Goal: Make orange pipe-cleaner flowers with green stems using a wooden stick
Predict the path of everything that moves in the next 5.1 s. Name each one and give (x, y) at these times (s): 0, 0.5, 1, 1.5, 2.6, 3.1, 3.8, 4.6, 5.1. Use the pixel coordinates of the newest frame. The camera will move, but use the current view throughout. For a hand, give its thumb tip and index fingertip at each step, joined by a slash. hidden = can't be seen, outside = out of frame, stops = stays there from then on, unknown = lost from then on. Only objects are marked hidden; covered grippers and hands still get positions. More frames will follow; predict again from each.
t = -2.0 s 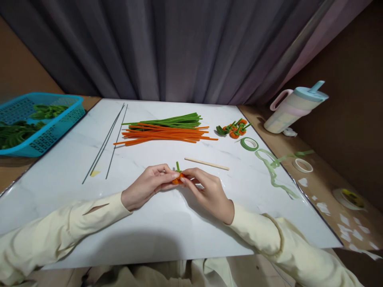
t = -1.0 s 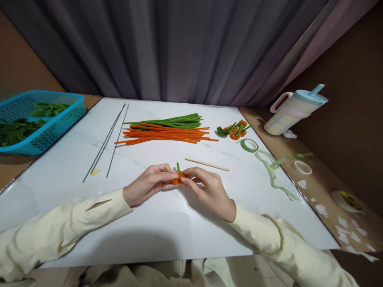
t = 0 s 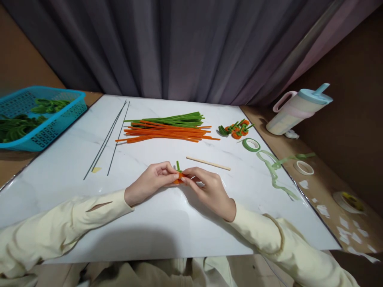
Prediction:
left hand: (183, 176)/(176, 178) (180, 173)/(178, 177) (182, 178)/(179, 177) (183, 176)/(176, 176) (175, 165)/(178, 166) (176, 170)/(177, 172) (184, 184)/(180, 184) stops
right hand: (185, 178)/(181, 177) (186, 177)/(182, 175) (188, 176)/(180, 174) (189, 179)/(180, 170) (188, 177)/(179, 167) (192, 175)/(181, 170) (192, 173)/(184, 176) (185, 177)/(184, 182) (184, 183)/(183, 185)

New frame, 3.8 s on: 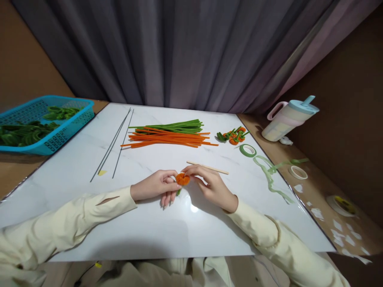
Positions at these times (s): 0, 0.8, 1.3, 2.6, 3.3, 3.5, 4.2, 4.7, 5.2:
orange pipe-cleaner flower with green stem: (183, 180) (185, 181) (182, 181) (183, 185) (182, 184) (183, 182) (186, 194) (189, 186) (187, 199)
left hand: (185, 186)/(181, 187) (186, 189)/(180, 190) (185, 187)/(182, 188) (178, 187)/(182, 186) (176, 181)/(183, 184) (178, 184)/(182, 188) (180, 197)/(184, 208) (186, 189)/(189, 196) (182, 197)/(187, 203)
right hand: (192, 176)/(185, 178) (186, 179)/(185, 183) (185, 184)/(184, 187) (184, 194)/(181, 188) (188, 186)/(184, 177) (191, 180)/(184, 171) (180, 173)/(157, 182) (202, 182)/(189, 161) (187, 212)/(180, 192)

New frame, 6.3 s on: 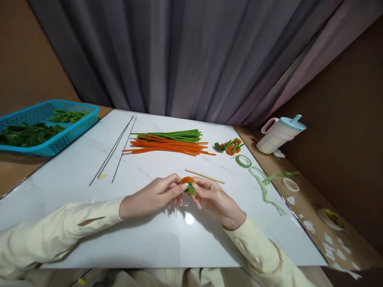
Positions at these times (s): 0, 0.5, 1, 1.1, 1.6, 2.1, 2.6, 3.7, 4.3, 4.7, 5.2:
orange pipe-cleaner flower with green stem: (188, 186) (185, 189) (185, 188) (185, 188) (179, 183) (224, 166) hidden hidden hidden hidden hidden
orange pipe-cleaner flower with green stem: hidden hidden hidden hidden hidden hidden hidden (219, 129) (182, 163) (188, 156) (194, 149)
left hand: (186, 185)/(184, 194) (183, 186)/(176, 198) (183, 184)/(176, 197) (182, 180)/(177, 196) (178, 175)/(175, 190) (182, 178)/(179, 194) (185, 186)/(178, 199) (189, 166)/(187, 149) (186, 168)/(192, 159) (188, 166)/(194, 146) (184, 155)/(192, 143)
right hand: (193, 185)/(186, 185) (187, 189)/(182, 190) (186, 189)/(183, 191) (187, 187)/(184, 191) (193, 177)/(192, 174) (229, 155)/(222, 152) (250, 143)/(251, 144) (234, 129)/(229, 135) (200, 166)/(193, 174) (211, 154)/(205, 162) (193, 150)/(192, 158)

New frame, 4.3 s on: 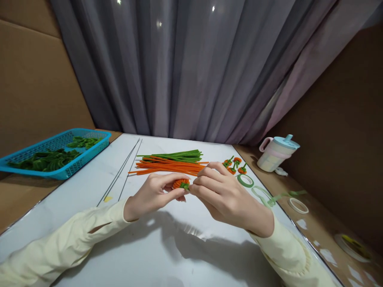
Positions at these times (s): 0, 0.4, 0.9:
orange pipe-cleaner flower with green stem: (182, 185) (187, 179) (193, 171)
left hand: (186, 190)/(192, 181) (187, 188)/(193, 170) (184, 178)/(190, 167)
right hand: (197, 188)/(192, 195) (206, 177)/(201, 184) (192, 173)/(192, 179)

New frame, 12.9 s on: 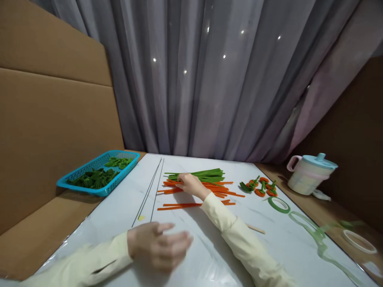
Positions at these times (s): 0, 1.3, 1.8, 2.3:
left hand: (176, 239)/(182, 232) (164, 210)/(168, 207) (162, 200)/(169, 206) (140, 184)/(150, 186)
right hand: (178, 187)/(178, 185) (180, 209)/(179, 206) (180, 199)/(178, 204) (196, 207)/(196, 214)

